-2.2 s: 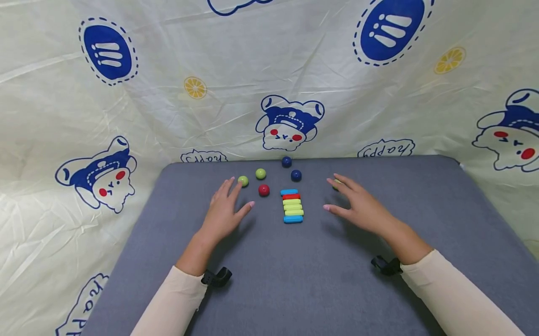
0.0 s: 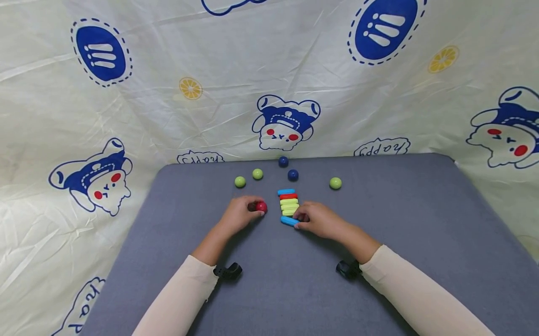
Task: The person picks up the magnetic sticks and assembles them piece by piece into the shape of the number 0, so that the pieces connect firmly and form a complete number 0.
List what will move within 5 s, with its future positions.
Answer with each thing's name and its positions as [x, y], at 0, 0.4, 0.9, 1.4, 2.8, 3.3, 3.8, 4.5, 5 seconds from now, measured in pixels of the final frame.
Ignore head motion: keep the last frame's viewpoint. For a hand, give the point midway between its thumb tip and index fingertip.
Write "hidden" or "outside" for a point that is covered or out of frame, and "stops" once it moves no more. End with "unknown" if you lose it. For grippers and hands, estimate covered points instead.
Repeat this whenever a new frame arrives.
red magnetic ball: [261, 207] [264, 219] [272, 227] stops
green magnetic ball: [335, 183] [335, 183] [335, 183] [335, 183] [335, 183] [335, 183] [335, 183] [330, 194] [324, 207]
left hand: [273, 206] [276, 218] [283, 226] stops
right hand: [304, 222] [306, 225] [305, 228] [306, 227] [328, 191] [343, 178] [343, 178] [337, 191] [331, 204]

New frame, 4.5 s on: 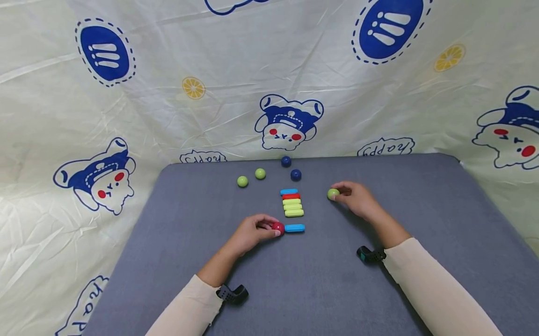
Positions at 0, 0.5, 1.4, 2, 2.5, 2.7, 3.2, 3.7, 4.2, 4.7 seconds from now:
green magnetic ball: [333, 194] [327, 207] [313, 225] stops
left hand: [288, 226] [288, 226] [288, 226] [288, 226] [288, 224] [287, 221] [292, 211] [301, 211] [302, 212] [306, 213]
right hand: [340, 192] [334, 205] [320, 223] stops

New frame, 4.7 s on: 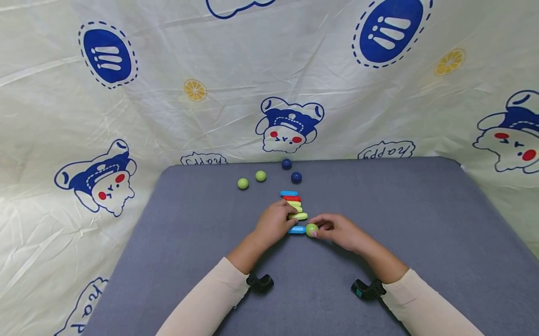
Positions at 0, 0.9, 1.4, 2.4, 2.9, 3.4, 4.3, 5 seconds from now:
yellow-green magnetic stick: [298, 217] [287, 208] [273, 208] [270, 238] [278, 241] stops
left hand: [307, 216] [295, 209] [281, 210] [280, 237] [288, 240] stops

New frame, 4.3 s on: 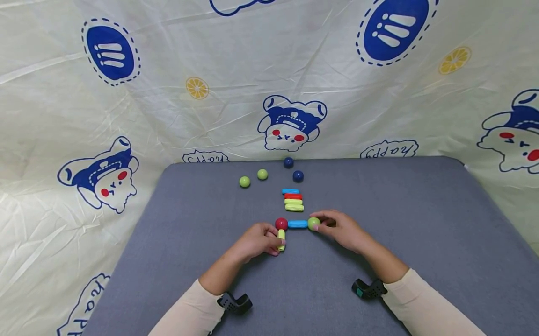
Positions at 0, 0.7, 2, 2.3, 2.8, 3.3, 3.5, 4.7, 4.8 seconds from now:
left hand: [292, 239] [292, 238] [291, 238] [291, 238] [291, 237] [268, 208] [259, 196] [259, 185] [259, 187]
right hand: [320, 221] [320, 220] [296, 218] [293, 220] stops

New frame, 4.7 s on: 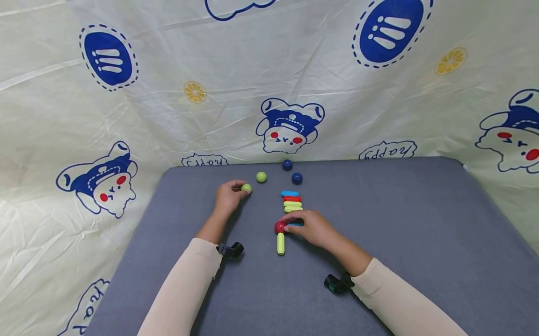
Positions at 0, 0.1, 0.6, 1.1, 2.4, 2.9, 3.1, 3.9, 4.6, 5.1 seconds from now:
green magnetic ball: [246, 189] [246, 191] [251, 208] [258, 233] [278, 260] stops
left hand: [258, 187] [258, 190] [263, 207] [270, 231] [287, 256] stops
right hand: [291, 224] [292, 225] [291, 224] [291, 224] [292, 223] [292, 224] [292, 224] [297, 214] [300, 215] [292, 224]

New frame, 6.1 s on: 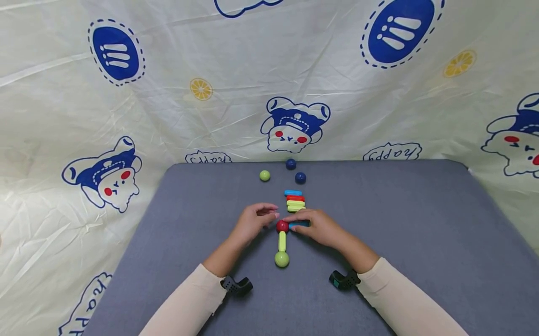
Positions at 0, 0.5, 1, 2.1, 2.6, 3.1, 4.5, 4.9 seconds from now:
red magnetic ball: [282, 227] [282, 227] [282, 227] [282, 227] [282, 226] [283, 222] [283, 216] [283, 217]
yellow-green magnetic stick: [282, 242] [282, 242] [282, 242] [282, 242] [282, 241] [283, 237] [283, 230] [283, 231]
green magnetic ball: [281, 259] [281, 259] [281, 259] [281, 259] [281, 259] [283, 253] [284, 247] [284, 247]
yellow-green magnetic stick: [296, 208] [296, 208] [297, 209] [284, 208] [265, 211] [262, 234] [283, 264] [283, 265]
left hand: [288, 211] [298, 206] [300, 207] [290, 208] [273, 213] [271, 237] [295, 263] [295, 262]
right hand: [297, 224] [297, 224] [297, 224] [297, 224] [297, 224] [298, 220] [298, 213] [298, 214]

